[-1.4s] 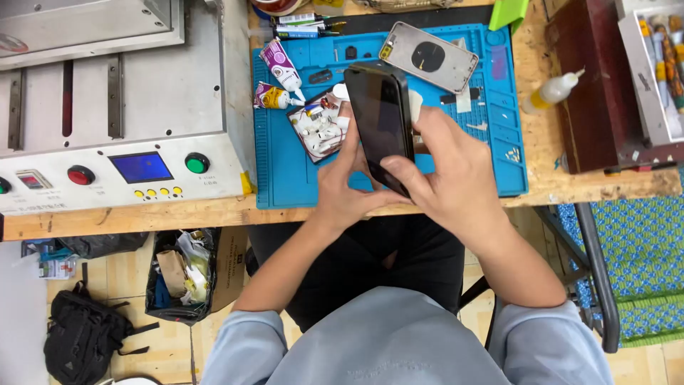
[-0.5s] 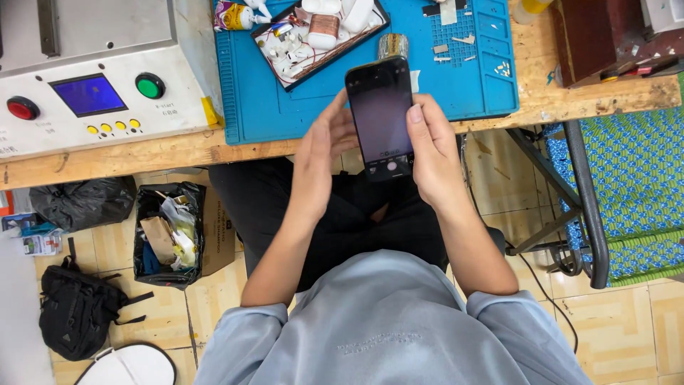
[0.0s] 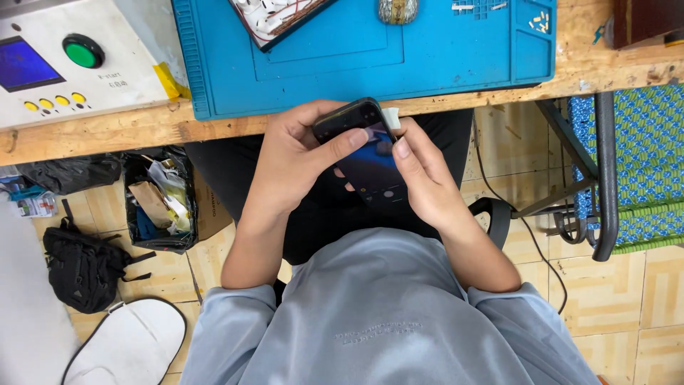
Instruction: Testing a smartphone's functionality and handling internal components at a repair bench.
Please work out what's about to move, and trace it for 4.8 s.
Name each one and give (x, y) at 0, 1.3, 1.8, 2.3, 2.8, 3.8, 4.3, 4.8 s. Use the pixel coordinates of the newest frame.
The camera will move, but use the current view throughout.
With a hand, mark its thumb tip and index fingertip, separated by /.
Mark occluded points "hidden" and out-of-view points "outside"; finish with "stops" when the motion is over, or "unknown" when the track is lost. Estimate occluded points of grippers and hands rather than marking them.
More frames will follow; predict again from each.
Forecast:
black smartphone with open back: (363, 155) (388, 157) (392, 155) (393, 155) (389, 164) (375, 160) (388, 146) (429, 84)
strip of masking tape: (391, 118) (366, 164) (366, 152) (369, 144) (367, 149) (330, 105) (219, 29) (284, 60)
left hand: (367, 138)/(360, 112) (369, 200)/(370, 168) (372, 190)/(371, 177) (357, 170)/(362, 164) (352, 169)/(350, 168) (300, 89)/(300, 86) (242, 50)/(242, 47) (327, 104)/(317, 77)
right hand: (390, 139)/(366, 145) (369, 195)/(373, 139) (370, 195)/(377, 141) (370, 194)/(380, 143) (368, 193)/(380, 159) (357, 191)/(355, 162) (395, 183)/(386, 135) (481, 90)/(407, 68)

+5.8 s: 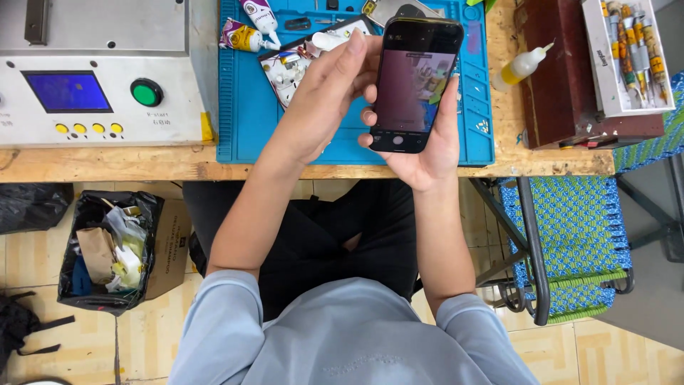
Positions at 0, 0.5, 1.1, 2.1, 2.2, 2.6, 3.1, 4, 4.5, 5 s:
black smartphone with open back: (415, 86) (403, 81) (396, 68) (386, 72) (384, 73) (382, 78) stops
left hand: (359, 37)/(403, 52) (360, 54)/(368, 85) (361, 61)/(387, 38) (350, 71)/(394, 75) (348, 70)/(404, 70) (346, 73)/(405, 71) (350, 71)/(396, 69) (347, 73)/(406, 77) (345, 73)/(405, 79) (345, 74)/(402, 74)
right hand: (456, 81)/(381, 70) (443, 74)/(368, 73) (436, 47)/(377, 40) (410, 124)/(405, 57) (416, 153)/(411, 90) (407, 164)/(407, 115) (409, 128)/(408, 69) (387, 199)/(392, 177) (378, 196)/(381, 176) (382, 185)/(383, 171)

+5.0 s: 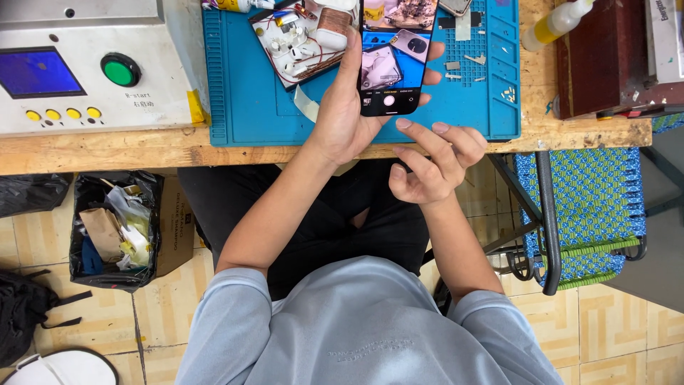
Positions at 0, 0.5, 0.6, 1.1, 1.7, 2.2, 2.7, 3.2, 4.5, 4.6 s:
black smartphone with open back: (397, 45) (394, 48) (395, 48) (394, 47) (400, 45) (397, 55) (397, 55) outside outside outside
left hand: (352, 36)/(421, 33) (351, 36)/(423, 39) (350, 36)/(422, 39) (353, 33)/(425, 42) (354, 34)/(428, 42) (360, 34)/(431, 41) (356, 29)/(429, 33) outside outside outside
right hand: (396, 169)/(397, 151) (387, 160)/(386, 140) (386, 158)/(385, 140) (393, 168)/(395, 145) (381, 145)/(384, 126) (482, 147)/(489, 133) (455, 132)/(447, 116) (462, 107)/(446, 101) (391, 76)/(390, 42) (388, 68)/(386, 38)

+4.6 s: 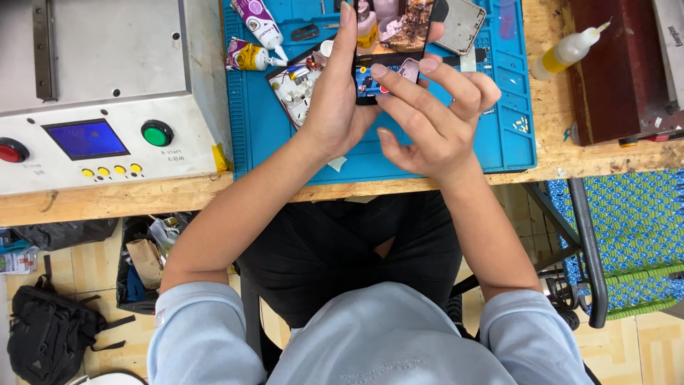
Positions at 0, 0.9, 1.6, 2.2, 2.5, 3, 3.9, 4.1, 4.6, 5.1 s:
black smartphone with open back: (392, 35) (392, 40) (394, 42) (395, 44) (394, 46) (394, 48) (393, 50) stops
left hand: (346, 10)/(426, 16) (347, 15)/(423, 21) (349, 15)/(424, 15) (350, 18)/(422, 13) (348, 18)/(423, 15) (350, 20)/(425, 20) (349, 23)/(425, 22) (350, 24)/(425, 23) (351, 25)/(424, 29) (353, 24)/(430, 30)
right hand: (384, 129)/(383, 99) (400, 142)/(398, 109) (418, 149)/(415, 111) (432, 149)/(429, 107) (427, 147)/(424, 108) (426, 146)/(422, 109) (441, 155)/(434, 112) (438, 153)/(433, 111) (404, 150)/(399, 108) (414, 153)/(409, 111)

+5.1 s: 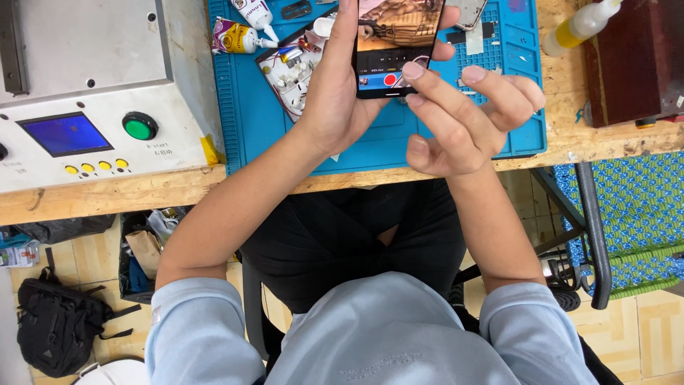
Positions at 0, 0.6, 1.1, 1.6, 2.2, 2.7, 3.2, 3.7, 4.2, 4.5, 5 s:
left hand: outside/(435, 2) (349, 4)/outside (350, 7)/(421, 10) (352, 6)/outside (350, 7)/(433, 4) stops
right hand: (418, 144)/(412, 96) (422, 145)/(415, 97) (403, 147)/(397, 97) (445, 148)/(432, 97) (446, 157)/(431, 108) (442, 156)/(429, 109) (443, 152)/(428, 108) (443, 152)/(430, 109) (444, 152)/(429, 108) (447, 151)/(430, 108) (447, 148)/(431, 108)

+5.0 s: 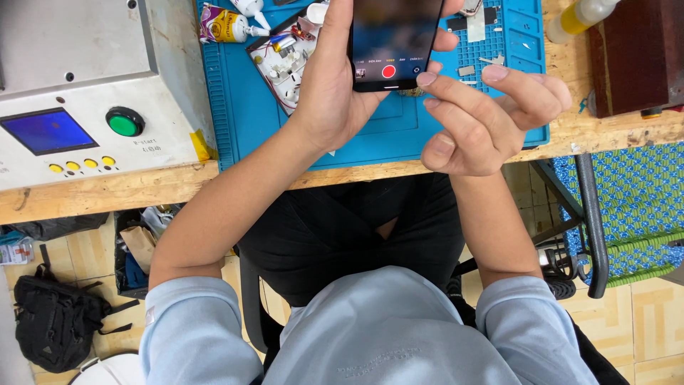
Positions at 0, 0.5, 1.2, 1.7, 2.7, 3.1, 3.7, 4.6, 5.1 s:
black smartphone with open back: (395, 27) (395, 29) (396, 29) (397, 29) (377, 66) (377, 76) (379, 82) stops
left hand: outside outside outside outside (331, 70)/(414, 62) (333, 74)/(401, 67) (335, 79)/(412, 73) stops
right hand: (448, 143)/(431, 100) (446, 144)/(429, 99) (447, 142)/(430, 99) (450, 140)/(432, 100) (420, 123)/(438, 59) (410, 126)/(429, 70) (387, 199)/(393, 172) (402, 195)/(398, 171) (390, 186)/(388, 155)

